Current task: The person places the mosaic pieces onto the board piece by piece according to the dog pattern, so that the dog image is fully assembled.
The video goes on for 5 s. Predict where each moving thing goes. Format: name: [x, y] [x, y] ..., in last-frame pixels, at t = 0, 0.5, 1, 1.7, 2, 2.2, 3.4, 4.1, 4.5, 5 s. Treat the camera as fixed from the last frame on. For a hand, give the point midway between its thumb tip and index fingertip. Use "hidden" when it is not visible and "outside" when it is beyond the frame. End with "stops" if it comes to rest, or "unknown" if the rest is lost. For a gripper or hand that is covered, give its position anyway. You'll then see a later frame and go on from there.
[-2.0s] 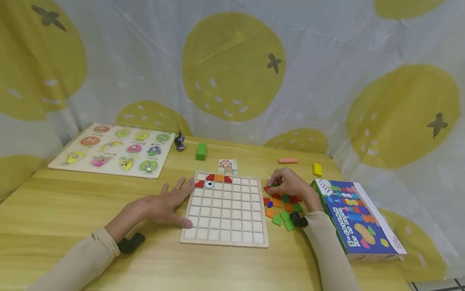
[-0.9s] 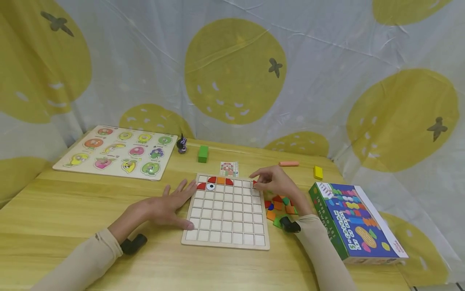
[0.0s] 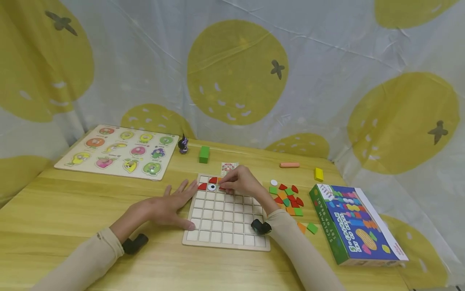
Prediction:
round white eye tile: [274, 183] [274, 183] [274, 183] [274, 182] [274, 181] [275, 181] [265, 179] [244, 187] [234, 189] [232, 190]
right hand: [215, 187] [214, 188] [219, 185] [267, 178] [269, 180] [270, 181] [260, 183] [238, 185] [228, 187] [229, 187]

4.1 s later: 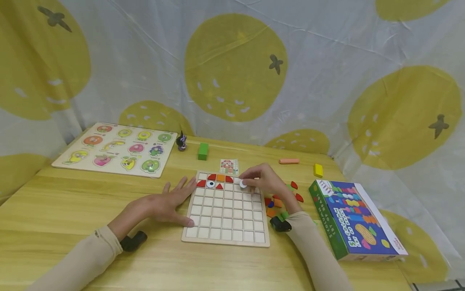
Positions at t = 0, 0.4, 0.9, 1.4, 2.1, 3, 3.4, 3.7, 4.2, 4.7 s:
round white eye tile: [243, 184] [233, 186] [231, 187] stops
red quarter-circle tile: [282, 183] [282, 183] [282, 183] [282, 183] [282, 183] [281, 183] [281, 184] [280, 184] [265, 175] [240, 184]
right hand: [237, 182] [227, 184] [228, 184] [227, 184] [230, 182] [273, 181] [276, 184] [276, 183] [259, 178] [236, 185]

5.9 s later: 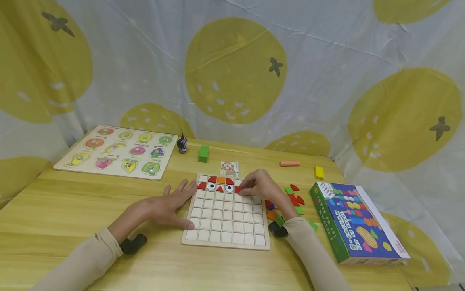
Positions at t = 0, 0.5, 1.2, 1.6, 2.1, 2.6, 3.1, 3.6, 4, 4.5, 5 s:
green square tile: [273, 190] [273, 190] [272, 189] [271, 189] [263, 186] [215, 192] [200, 194] stops
right hand: [234, 192] [269, 183] [270, 191] [269, 190] [261, 184] [214, 190] [197, 190] [201, 191] [239, 182] [279, 179] [285, 185]

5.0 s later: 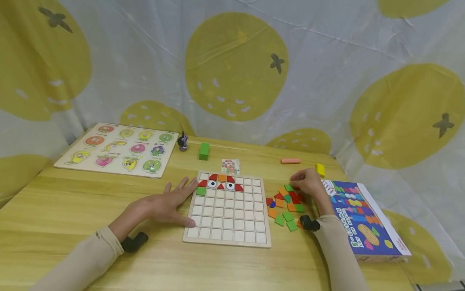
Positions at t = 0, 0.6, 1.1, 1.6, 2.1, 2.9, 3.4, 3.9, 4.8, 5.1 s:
red quarter-circle tile: hidden [289, 186] [287, 188] [285, 182] [267, 183] [225, 194] [212, 193] stops
right hand: [286, 183] [283, 186] [282, 190] [281, 185] [261, 183] [220, 191] [207, 190] [210, 189] [211, 179] [215, 175]

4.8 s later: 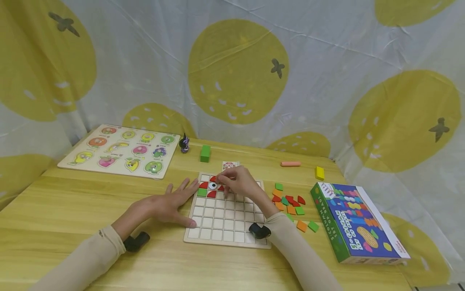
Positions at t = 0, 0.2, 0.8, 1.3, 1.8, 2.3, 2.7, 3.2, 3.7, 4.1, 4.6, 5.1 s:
red quarter-circle tile: [290, 199] [290, 199] [290, 199] [290, 199] [289, 197] [284, 192] [268, 188] [237, 194] [235, 198] [232, 197] [228, 196] [226, 196]
right hand: [212, 180] [216, 176] [264, 176] [280, 190] [284, 197] [278, 192] [263, 190] [233, 194] [231, 195] [224, 194] [229, 200] [226, 199]

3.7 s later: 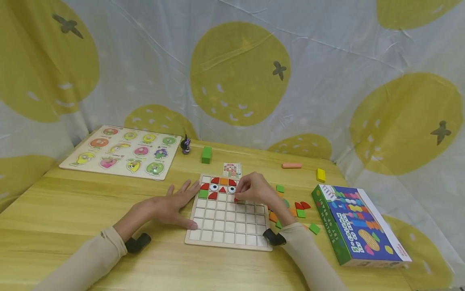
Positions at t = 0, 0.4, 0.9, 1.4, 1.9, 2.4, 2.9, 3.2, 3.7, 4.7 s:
green square tile: [280, 188] [280, 188] [280, 188] [280, 188] [280, 188] [280, 188] [280, 188] [280, 187] [281, 188] [262, 186]
right hand: [232, 197] [225, 195] [230, 202] [227, 201] [224, 200] [229, 197] [272, 184] [277, 188] [278, 189] [260, 184]

